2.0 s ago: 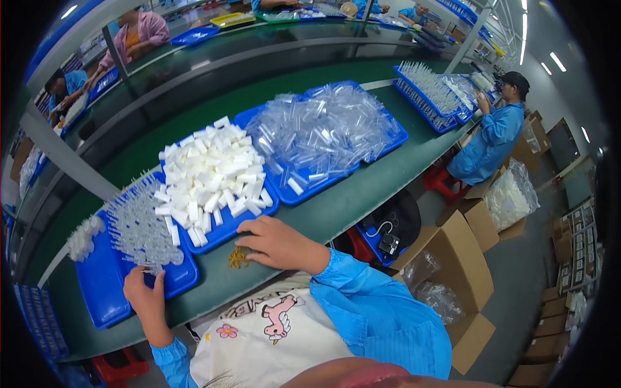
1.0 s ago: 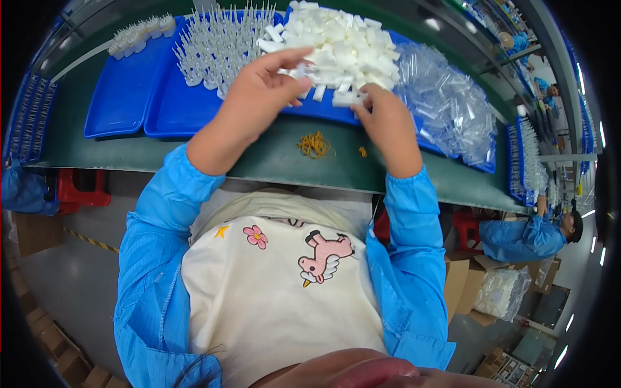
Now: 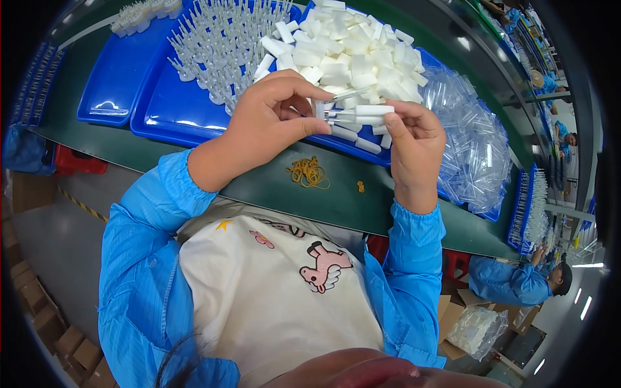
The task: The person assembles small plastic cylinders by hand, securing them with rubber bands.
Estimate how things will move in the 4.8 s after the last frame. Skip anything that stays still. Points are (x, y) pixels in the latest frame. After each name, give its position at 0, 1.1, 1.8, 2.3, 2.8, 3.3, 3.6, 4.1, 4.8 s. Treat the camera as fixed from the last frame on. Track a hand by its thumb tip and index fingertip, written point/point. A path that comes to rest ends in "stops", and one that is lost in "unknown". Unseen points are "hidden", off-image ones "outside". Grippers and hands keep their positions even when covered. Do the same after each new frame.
pronged plastic cylinder assembly: (334, 110) (327, 91) (333, 108) (333, 111) (337, 108) (328, 89) (328, 91) (330, 95) (333, 103)
pair of white plastic sleeves: (374, 114) (338, 98) (342, 118) (342, 121) hidden hidden hidden hidden hidden
pair of white plastic sleeves: hidden (358, 119) (369, 110) (367, 114) (346, 106) hidden hidden hidden hidden
pair of white plastic sleeves: hidden hidden hidden hidden hidden (365, 140) (365, 145) (393, 119) (387, 105)
left hand: (321, 129)/(329, 102) (315, 102)/(326, 78) (314, 113)/(328, 88) (315, 119)/(330, 97) (319, 123)/(332, 99) (311, 95)/(320, 70) (310, 93)/(318, 68) (315, 99)/(322, 72) (315, 111)/(327, 82)
right hand: (384, 116)/(385, 102) (366, 127)/(367, 116) (379, 124)/(378, 107) (376, 132)/(376, 113) (367, 127)/(366, 114) (369, 145)/(367, 136) (369, 151)/(365, 136) (386, 131)/(394, 114) (398, 117)/(398, 100)

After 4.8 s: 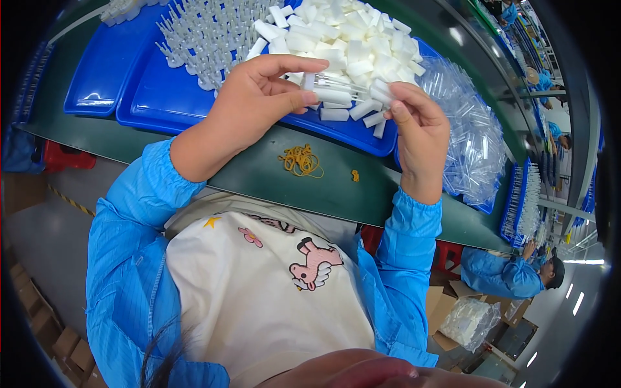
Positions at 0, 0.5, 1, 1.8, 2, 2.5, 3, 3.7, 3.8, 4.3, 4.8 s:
pronged plastic cylinder assembly: (327, 89) (328, 96) (327, 104) (327, 82) (322, 80) (324, 80) (329, 89) (333, 100) (333, 100) (332, 86) (330, 89)
pair of white plastic sleeves: (382, 93) (369, 102) (337, 106) hidden hidden hidden hidden hidden hidden hidden hidden
pair of white plastic sleeves: hidden hidden hidden hidden hidden (331, 114) (385, 93) (374, 98) (371, 97) (339, 81) hidden
left hand: (308, 97)/(321, 68) (307, 108)/(323, 80) (314, 118)/(332, 91) (308, 87)/(319, 65) (307, 85)/(316, 64) (308, 91)/(315, 62) (306, 102)/(322, 69) (311, 114)/(329, 82) (310, 114)/(327, 83) (313, 101)/(325, 69) (317, 100)/(324, 74)
right hand: (393, 105)/(394, 89) (378, 116)/(379, 95) (345, 124)/(342, 106) (400, 97)/(402, 79) (392, 104)/(391, 88) (336, 123)/(338, 105) (400, 98)/(405, 90) (391, 100)/(395, 94) (389, 101)/(393, 94) (390, 100)/(391, 89) (364, 131)/(359, 119)

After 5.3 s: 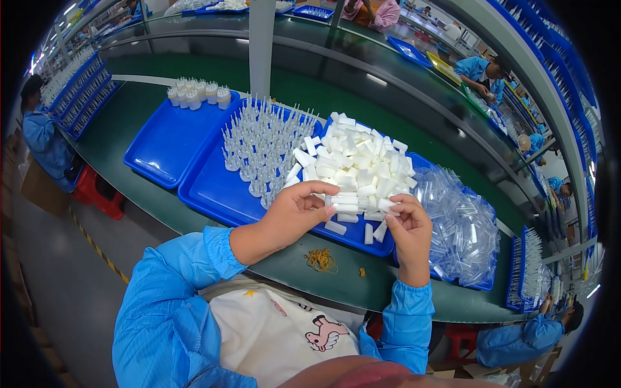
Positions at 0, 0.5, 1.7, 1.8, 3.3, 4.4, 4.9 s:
pronged plastic cylinder assembly: (343, 202) (342, 201) (341, 198) (342, 198) (342, 210) (343, 215) (332, 214)
bunch of clear plastic tubes: hidden hidden hidden hidden (372, 210) (367, 212) (358, 216)
left hand: (331, 213)/(339, 193) (328, 212)/(338, 192) (326, 204)/(332, 179) (327, 206)/(334, 181) (328, 224)/(340, 200) (329, 226)/(345, 210) (329, 219)/(334, 208)
right hand: (387, 218)/(392, 209) (387, 213)/(391, 202) (424, 222)/(429, 214) (422, 222)/(428, 214) (388, 206)/(381, 205) (380, 205)/(374, 206) (373, 212)/(369, 211)

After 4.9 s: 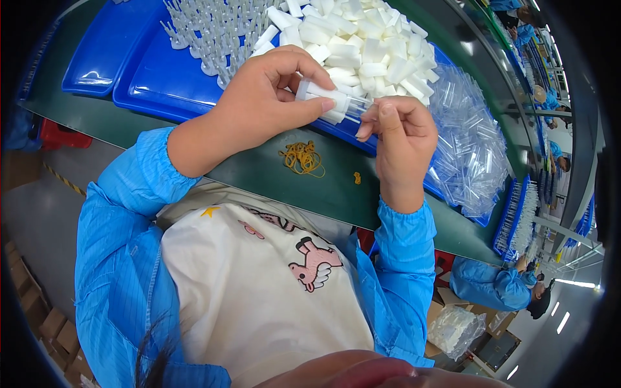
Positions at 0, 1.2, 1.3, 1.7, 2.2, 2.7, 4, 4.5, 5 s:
pronged plastic cylinder assembly: (323, 101) (351, 104) (350, 101) (347, 113) (348, 117) (344, 119) (346, 99) (354, 88) (351, 82)
bunch of clear plastic tubes: (361, 108) (393, 108) (393, 103) (384, 102) hidden hidden hidden hidden hidden
left hand: (319, 107)/(327, 92) (325, 113)/(343, 88) (323, 112)/(339, 88) (329, 142)/(335, 106) (328, 147)/(334, 116) (325, 150)/(330, 116) (314, 113)/(331, 78) (325, 87)/(345, 62) (323, 79)/(346, 58)
right hand: (385, 106)/(378, 103) (408, 111)/(403, 97) (404, 111)/(405, 93) (365, 120)/(394, 96) (349, 130)/(383, 103) (340, 133)/(375, 103) (394, 109)/(414, 85) (428, 152)/(436, 147) (433, 148)/(440, 136)

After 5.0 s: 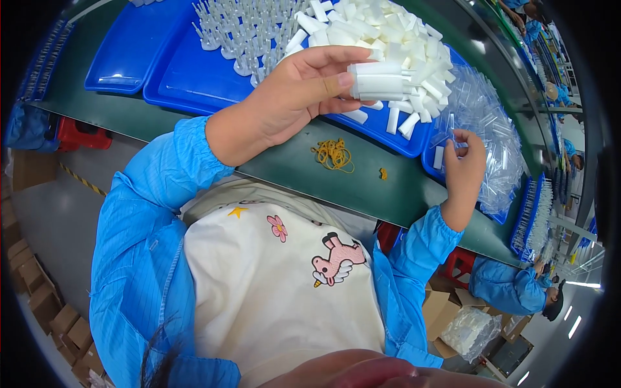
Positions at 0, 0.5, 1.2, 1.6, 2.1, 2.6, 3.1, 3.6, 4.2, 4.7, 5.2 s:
pronged plastic cylinder assembly: (376, 81) (373, 84) (373, 92) (372, 93) (366, 97) (367, 102) (369, 102) (368, 106) (362, 103) (364, 104) (355, 105)
bunch of clear plastic tubes: hidden (457, 93) (419, 97) (409, 99) (402, 101) (403, 104) (402, 105) (400, 111) (394, 109) (396, 109) (388, 111)
left hand: (352, 79)/(370, 60) (351, 87)/(367, 63) (353, 102)/(367, 80) (353, 108)/(369, 86) (345, 112)/(374, 97) (348, 116)/(376, 102) (348, 114)/(376, 99) (349, 118)/(373, 109) (345, 111)/(366, 102) (347, 110)/(370, 96) (341, 112)/(352, 108)
right hand: (451, 144)/(457, 133) (468, 107)/(471, 89) (444, 100)/(432, 95) (430, 100)/(420, 103) (425, 97)/(413, 101) (425, 99)/(415, 103) (418, 99)/(408, 105) (422, 103)/(412, 107) (413, 100)/(404, 107) (413, 100)/(404, 106) (404, 104)/(398, 110)

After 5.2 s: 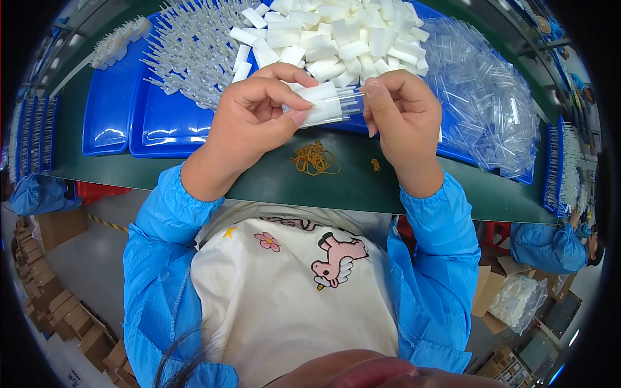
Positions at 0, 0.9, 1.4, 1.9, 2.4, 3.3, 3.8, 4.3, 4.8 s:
pronged plastic cylinder assembly: (313, 105) (314, 105) (320, 99) (318, 100) (318, 112) (321, 108) (326, 111) (322, 85) (315, 84)
bunch of clear plastic tubes: (353, 99) (356, 101) (359, 90) (357, 79) hidden hidden hidden hidden hidden
left hand: (301, 116)/(309, 109) (303, 118)/(312, 109) (304, 120)/(317, 101) (305, 132)/(307, 105) (309, 152)/(309, 116) (313, 148)/(311, 109) (317, 154)/(314, 114) (300, 119)/(301, 81) (292, 95)/(307, 66)
right hand: (367, 85)/(365, 93) (374, 83)/(370, 93) (371, 78)/(368, 85) (361, 92)/(369, 71) (339, 115)/(364, 81) (324, 125)/(350, 85) (326, 130)/(354, 89) (398, 71)/(420, 40) (433, 83)/(436, 67)

